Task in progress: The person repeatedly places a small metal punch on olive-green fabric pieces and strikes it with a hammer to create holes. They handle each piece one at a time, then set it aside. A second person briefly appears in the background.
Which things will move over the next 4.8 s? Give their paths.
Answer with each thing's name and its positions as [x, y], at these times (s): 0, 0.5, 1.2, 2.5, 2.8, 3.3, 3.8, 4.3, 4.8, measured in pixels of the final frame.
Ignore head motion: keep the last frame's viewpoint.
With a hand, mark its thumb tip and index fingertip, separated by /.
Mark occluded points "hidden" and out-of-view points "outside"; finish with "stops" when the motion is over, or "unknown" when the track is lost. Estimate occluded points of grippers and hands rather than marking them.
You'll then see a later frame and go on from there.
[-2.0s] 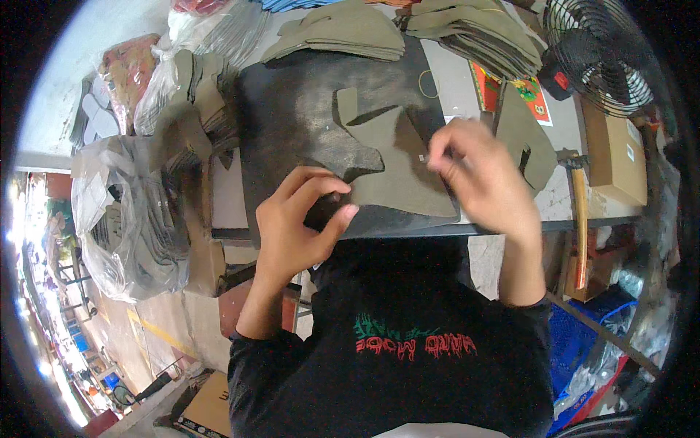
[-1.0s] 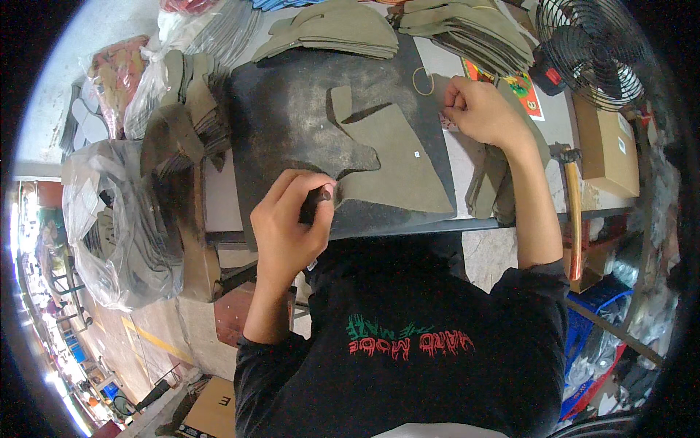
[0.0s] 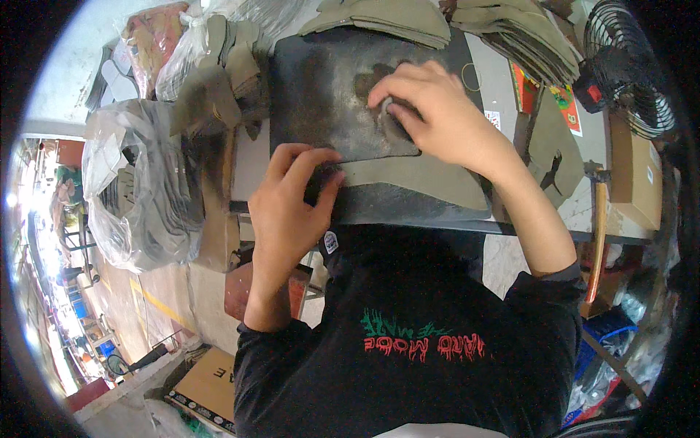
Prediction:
metal hole punch: [323, 175] [316, 170] [326, 167] [330, 154] [341, 152] [350, 152] [351, 153] [360, 156] [375, 163]
olive-green fabric piece: [432, 173] [439, 131] [441, 144] stops
left hand: [336, 177]/[333, 156] [332, 169]/[330, 152] [332, 172]/[327, 143] [343, 155]/[327, 114] [359, 157]/[350, 129] [363, 160]/[358, 137] [361, 160]/[356, 138] [372, 162]/[369, 147] [382, 167]/[380, 163]
right hand: [389, 117]/[381, 95] [398, 213]/[376, 178] [417, 201]/[406, 176] [422, 200]/[406, 174] [421, 199]/[404, 173] [421, 200]/[405, 174] [421, 199]/[404, 173] [416, 197]/[404, 173] [521, 190]/[514, 174]

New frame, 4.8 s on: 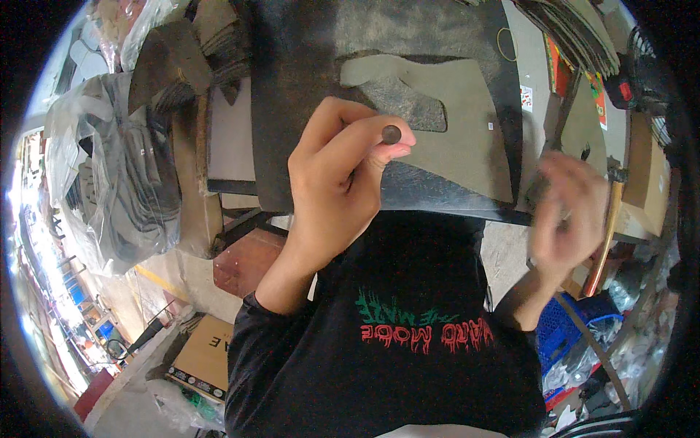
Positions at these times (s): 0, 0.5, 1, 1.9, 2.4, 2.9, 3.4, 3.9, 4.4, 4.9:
metal hole punch: [390, 136] [373, 131] [397, 129] [410, 123] [340, 128] [354, 144] [369, 173] [380, 144] [386, 125] [399, 144]
wooden-handled hammer: [612, 217] [612, 201] [580, 202] [652, 155] [627, 201] [615, 205] [615, 207] [625, 237] stops
olive-green fabric piece: [468, 126] [468, 126] [468, 126] [468, 126] [468, 126] [468, 126] [467, 121] [466, 119] [471, 152] [513, 176]
left hand: [398, 142]/[397, 136] [388, 136]/[394, 132] [397, 133]/[404, 126] [409, 136]/[408, 128] [357, 129]/[369, 132] [367, 164]/[386, 144] [361, 176]/[380, 152] [387, 151]/[395, 137] [413, 139]/[404, 141] [446, 181]/[427, 165]
right hand: [551, 183]/[545, 165] [609, 200]/[616, 201] [564, 211]/[591, 180] [637, 165]/[628, 127] [621, 208]/[620, 206] [613, 196]/[622, 205] [611, 200]/[622, 202] [583, 196]/[603, 169] [521, 165]/[529, 155] [554, 179]/[552, 162]

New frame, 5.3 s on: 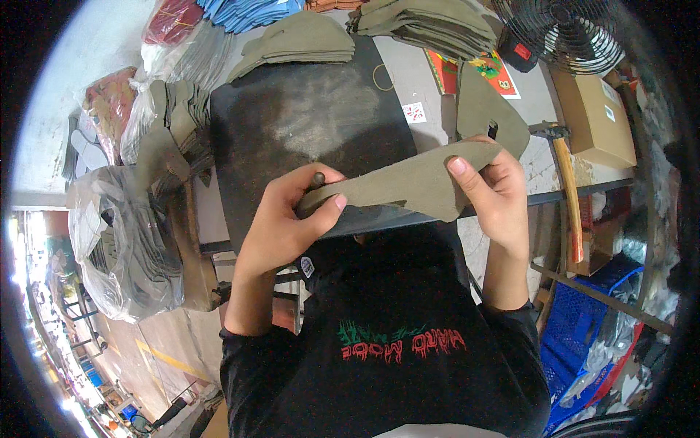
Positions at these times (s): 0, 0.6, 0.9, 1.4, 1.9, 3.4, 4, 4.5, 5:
metal hole punch: [317, 181] [328, 172] [327, 177] [327, 176] [375, 214] [314, 61] [297, 44] [296, 45] [312, 57]
olive-green fabric piece: [427, 181] [433, 178] [431, 178] [429, 179] [500, 218] [469, 121] stops
olive-green fabric piece: [297, 36] [297, 36] [297, 36] [297, 36] [297, 36] [297, 36] [297, 36] [319, 37] [323, 34]
left hand: [344, 199]/[341, 190] [359, 199]/[357, 184] [360, 200]/[354, 185] [351, 203]/[353, 190] [398, 230]/[386, 218] [316, 72]/[315, 61] [307, 45]/[304, 37] [298, 39]/[298, 28] [323, 52]/[318, 37]
right hand: [448, 164]/[446, 155] [464, 157]/[461, 149] [460, 156]/[458, 148] [456, 162]/[454, 147] [540, 208]/[544, 185] [479, 115]/[481, 81] stops

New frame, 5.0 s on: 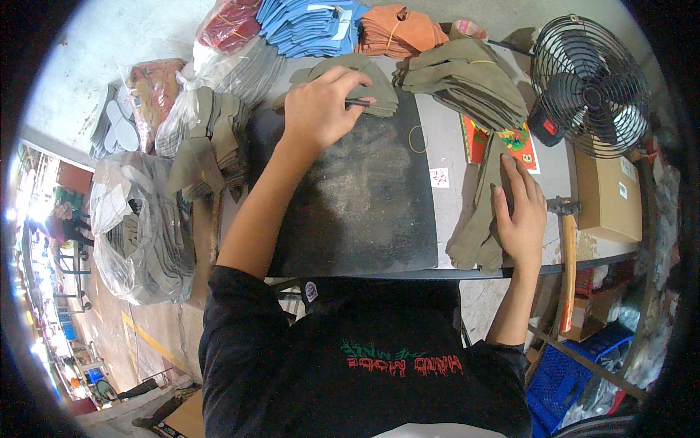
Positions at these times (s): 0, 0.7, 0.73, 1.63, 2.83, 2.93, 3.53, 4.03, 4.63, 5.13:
metal hole punch: [357, 103] [358, 99] [355, 96] [311, 230] [265, 203] [310, 191] [463, 145] [472, 132] [365, 100] [357, 92]
olive-green fabric piece: [370, 80] [369, 74] [370, 76] [392, 252] [390, 207] [426, 214] [508, 195] [506, 186] stops
olive-green fabric piece: hidden hidden hidden [346, 80] [346, 80] [346, 80] [346, 80] [346, 80] [372, 82] [373, 85]
left hand: [368, 101]/[365, 85] [362, 96]/[362, 84] [359, 91]/[359, 79] [357, 201]/[356, 187] [339, 155]/[331, 147] [369, 167]/[359, 156] [490, 153]/[482, 155] [490, 141]/[484, 140] [378, 103]/[379, 86] [370, 93]/[368, 73]
right hand: [498, 190]/[507, 157] [499, 188]/[508, 156] [499, 189]/[508, 157] [418, 206]/[431, 175] [436, 226]/[433, 216] [461, 244]/[461, 234] [529, 207]/[526, 203] [530, 203]/[529, 199] [537, 205]/[535, 200] [537, 206]/[534, 200]

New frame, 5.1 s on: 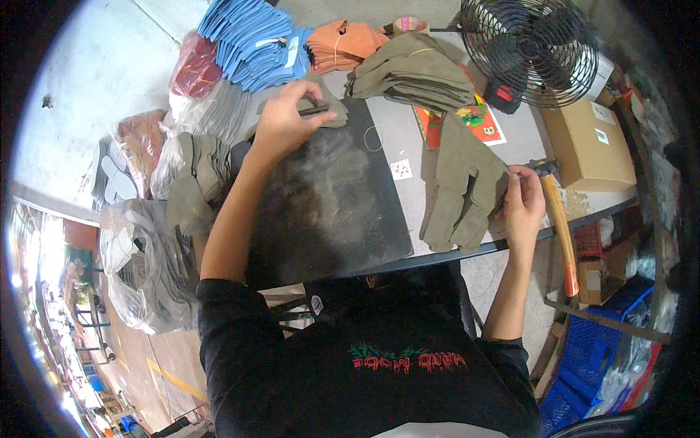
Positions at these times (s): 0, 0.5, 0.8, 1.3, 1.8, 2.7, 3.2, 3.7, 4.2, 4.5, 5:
metal hole punch: [313, 111] [299, 181] [292, 234] [304, 207] [304, 221] [297, 232] [306, 223] [308, 226] stops
olive-green fabric piece: [326, 101] [357, 188] [364, 227] [342, 182] stops
tiny white sticker: hidden hidden hidden [320, 214] [324, 218] [324, 220] [319, 221] [319, 225] [320, 225] [324, 230] [326, 230]
left hand: [324, 108]/[319, 91] [324, 241]/[346, 221] [313, 242]/[320, 219] [311, 213]/[314, 198] [316, 220]/[315, 198] [318, 226]/[315, 213] [319, 228]/[309, 219] [318, 231]/[304, 228] [317, 230]/[311, 223] stops
right hand: [512, 175]/[509, 170] [524, 178]/[520, 173] [475, 195]/[474, 184] [331, 227]/[330, 199] [342, 222]/[332, 205] [333, 223]/[329, 215] [325, 228]/[323, 218] [326, 228]/[324, 222] [330, 229]/[327, 223] [331, 231]/[331, 226] [334, 235]/[332, 229]

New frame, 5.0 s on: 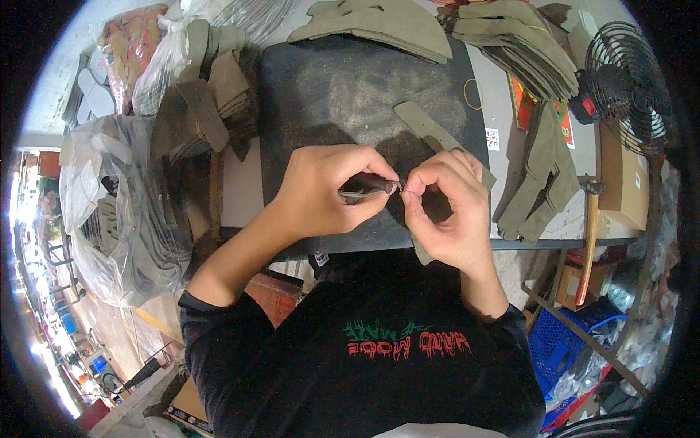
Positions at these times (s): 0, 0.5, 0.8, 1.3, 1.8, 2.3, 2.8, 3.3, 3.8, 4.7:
metal hole punch: [372, 183] [368, 183] [370, 178] [365, 172] [370, 159] [370, 160] [370, 160] [356, 167] [360, 175] [345, 112]
olive-green fabric piece: [440, 138] [441, 139] [441, 141] [445, 150] [449, 199] [448, 197] [448, 198] [450, 199] [449, 199] [450, 161]
left hand: [383, 192]/[383, 178] [382, 197]/[378, 184] [383, 194]/[374, 184] [381, 188]/[368, 177] [368, 168]/[383, 153] [367, 167]/[383, 154] [368, 167]/[384, 154] [338, 169]/[367, 164] [354, 176]/[377, 171] [358, 130]/[382, 98]
right hand: [408, 196]/[414, 191] [407, 202]/[414, 195] [409, 198]/[419, 189] [413, 200]/[421, 197] [508, 146]/[510, 140] [499, 136]/[499, 131] [496, 133]/[499, 124] [499, 130]/[505, 121] [488, 156]/[500, 144] [398, 229]/[393, 180]

